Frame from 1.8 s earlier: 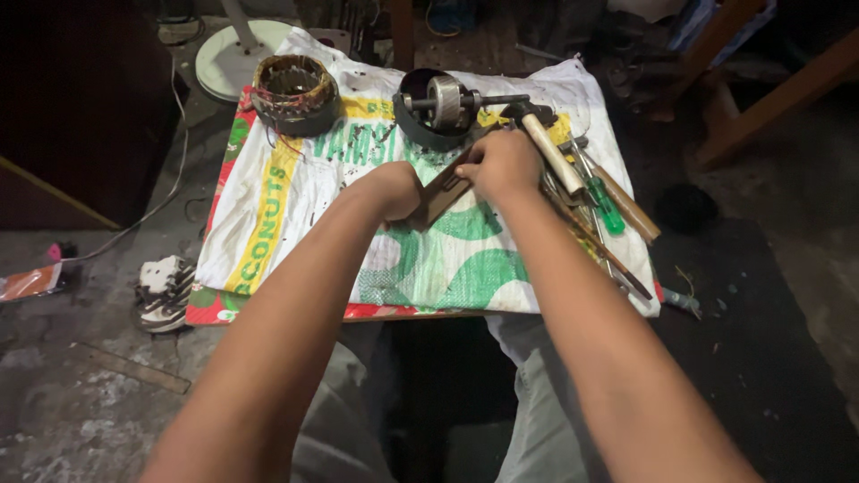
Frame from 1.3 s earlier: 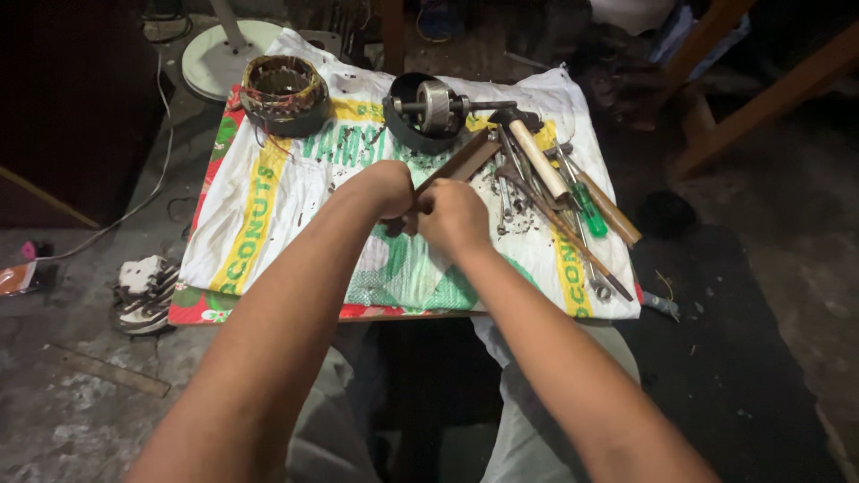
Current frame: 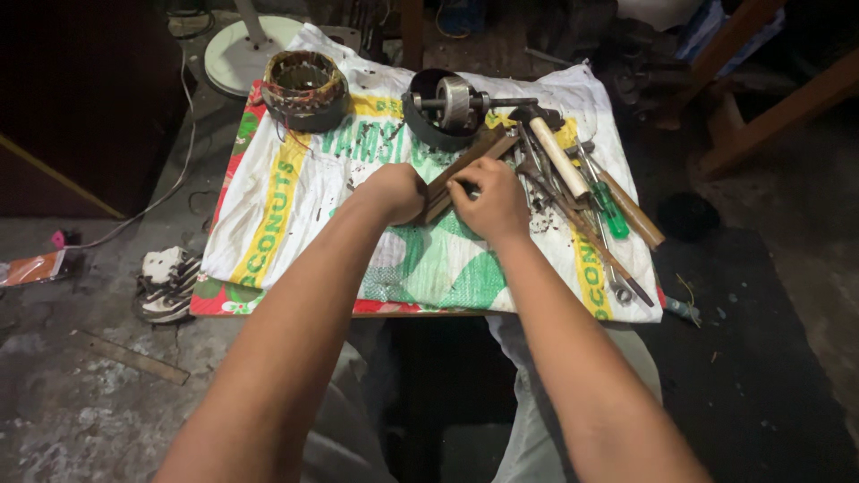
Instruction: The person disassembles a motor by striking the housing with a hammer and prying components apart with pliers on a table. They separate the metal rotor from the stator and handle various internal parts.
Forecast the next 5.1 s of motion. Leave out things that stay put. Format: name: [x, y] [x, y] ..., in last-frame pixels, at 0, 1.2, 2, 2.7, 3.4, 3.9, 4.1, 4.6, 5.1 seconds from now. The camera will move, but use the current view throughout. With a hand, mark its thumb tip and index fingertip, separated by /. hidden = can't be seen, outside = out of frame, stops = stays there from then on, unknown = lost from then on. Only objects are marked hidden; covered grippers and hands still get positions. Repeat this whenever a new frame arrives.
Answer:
rusty angle iron bar: [459, 174] [471, 167] [473, 158] [462, 167] [463, 170] [457, 174] [457, 175] [466, 170] [466, 166]
left hand: [418, 201]/[425, 198] [441, 211]/[466, 178] [437, 214]/[464, 168] [417, 218]/[427, 209] [439, 191]/[438, 165] [419, 213]/[414, 214] [428, 213]/[413, 203] [420, 207]/[415, 198] [423, 224]/[418, 210]
right hand: [447, 181]/[453, 177] [475, 171]/[482, 157] [480, 164]/[512, 139] [460, 167]/[469, 166] [464, 171]/[470, 165] [466, 170]/[470, 164] [464, 173]/[470, 167] [451, 192]/[445, 184] [443, 204]/[441, 199]

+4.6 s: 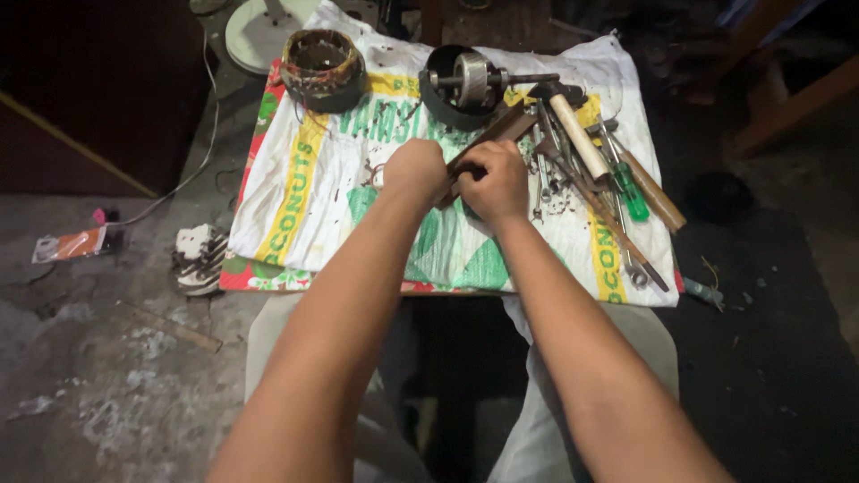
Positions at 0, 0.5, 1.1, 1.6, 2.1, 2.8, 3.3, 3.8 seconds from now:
left hand: [436, 186]/[431, 176] [438, 203]/[434, 188] [439, 204]/[438, 182] [424, 178]/[422, 174] [441, 185]/[426, 177] [440, 167]/[440, 169] stops
right hand: [467, 170]/[461, 163] [459, 183]/[457, 177] [457, 193]/[457, 181] [476, 170]/[476, 154] [457, 179]/[458, 167] [493, 130]/[499, 123] [488, 136]/[497, 130] [491, 147]/[492, 136]

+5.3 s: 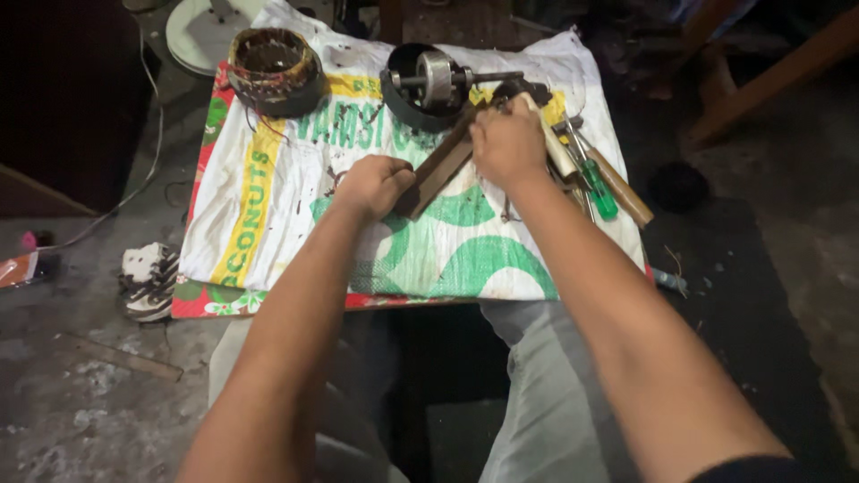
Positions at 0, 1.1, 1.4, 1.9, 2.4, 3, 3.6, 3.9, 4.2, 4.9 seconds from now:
rusty angle iron bar: [444, 164] [452, 153] [448, 162] [458, 154] [448, 161] stops
long rusty metal file: [577, 218] [577, 218] [577, 218] [577, 218] [577, 218] [577, 218] [577, 218] [577, 218] [571, 204] [557, 173]
right hand: [472, 127]/[477, 126] [423, 208]/[424, 195] [492, 133]/[491, 129] [426, 222]/[427, 204] [484, 129]/[487, 121] [486, 157]/[464, 143] [492, 162]/[468, 146] [471, 168]/[463, 159] [515, 165]/[508, 137] [551, 182]/[524, 164]

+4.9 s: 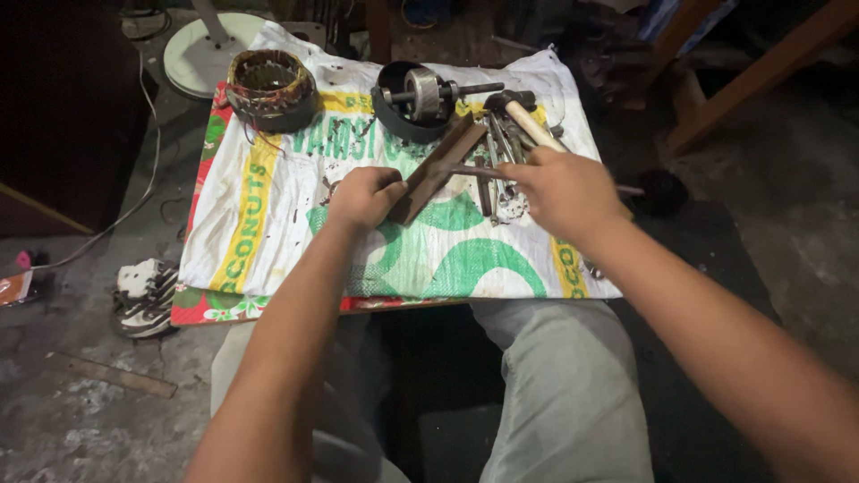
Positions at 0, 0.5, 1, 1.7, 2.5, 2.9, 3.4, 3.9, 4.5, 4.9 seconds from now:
long rusty metal file: [534, 178] [545, 180] [502, 191] [567, 118] [543, 112] [543, 111] [524, 121] [499, 144] [506, 142] [490, 144]
left hand: [402, 187]/[401, 187] [401, 185]/[401, 183] [404, 192]/[402, 188] [404, 192]/[401, 201] [397, 190]/[397, 183] [397, 190]/[397, 186] [395, 190]/[396, 184] [387, 192]/[403, 166] [381, 194]/[401, 160] [398, 188]/[404, 165]
right hand: [530, 188]/[505, 172] [518, 188]/[491, 177] [510, 200]/[466, 194] [551, 145]/[521, 128] [537, 132]/[507, 119] [518, 122]/[519, 118] [525, 128]/[503, 114] [488, 156]/[461, 147] [495, 159]/[480, 152] [487, 164]/[459, 165]

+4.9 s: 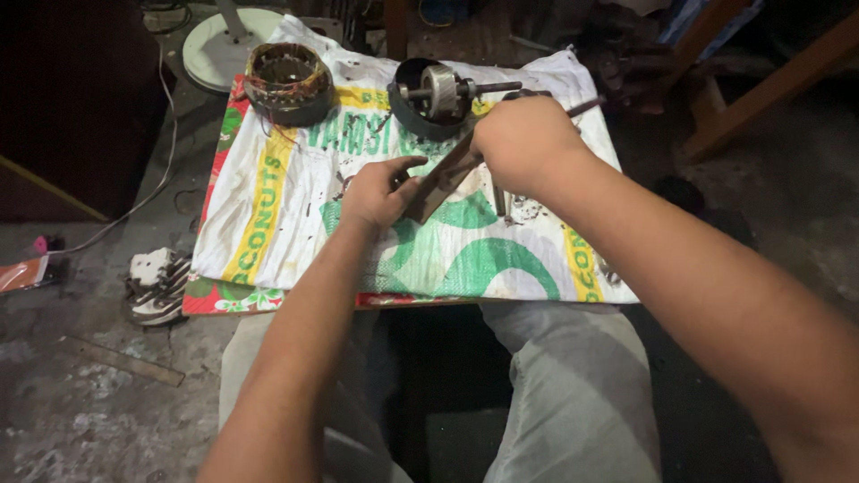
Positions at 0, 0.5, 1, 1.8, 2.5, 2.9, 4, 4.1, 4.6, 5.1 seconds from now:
long rusty metal file: [517, 141] [508, 152] [580, 119] [601, 171] stops
short dark metal piece: [499, 199] [499, 199] [499, 199] [495, 176] [470, 193] [465, 195] hidden hidden hidden hidden
left hand: [418, 183]/[425, 160] [405, 183]/[426, 172] [413, 188]/[419, 171] [417, 186]/[416, 179] [418, 192]/[419, 182] [424, 193]/[420, 183] [419, 189]/[406, 182] stops
right hand: [511, 162]/[482, 162] [505, 174]/[471, 172] [565, 123]/[566, 125] [482, 190]/[494, 171] [469, 194]/[466, 178] [453, 192]/[450, 179] [450, 186]/[441, 179] [465, 181]/[459, 174] [490, 169]/[488, 164] [491, 167]/[489, 162]

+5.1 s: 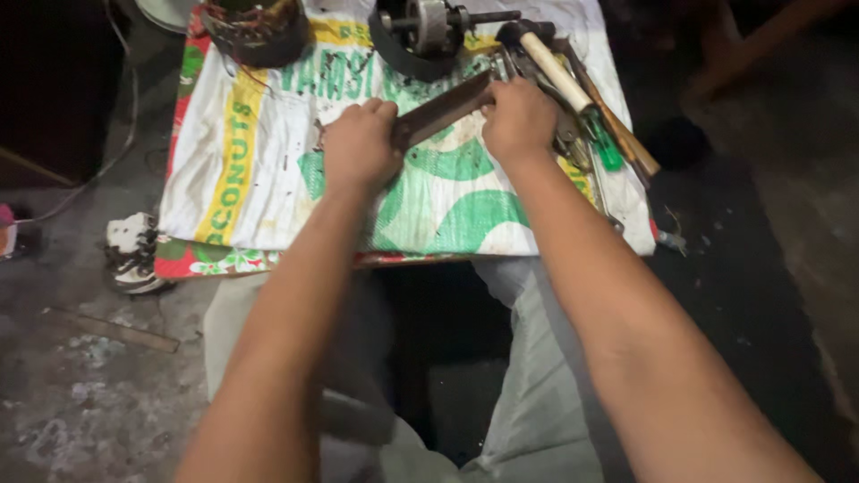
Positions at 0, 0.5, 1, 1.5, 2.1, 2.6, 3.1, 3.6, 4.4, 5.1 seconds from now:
left hand: [403, 129]/[392, 123] [400, 125]/[390, 120] [398, 127]/[388, 114] [396, 133]/[392, 114] [398, 134]/[392, 113] [399, 130]/[390, 115] [396, 128]/[389, 115] [399, 132]/[390, 114] [390, 125]/[393, 115] [387, 121]/[394, 109]
right hand: [485, 105]/[482, 99] [475, 102]/[473, 94] [482, 95]/[492, 86] [479, 91]/[486, 83] [476, 91]/[480, 82] [482, 89]/[483, 79] [470, 97]/[466, 87] [476, 91]/[475, 88] [437, 125]/[423, 114] [423, 140]/[419, 126]

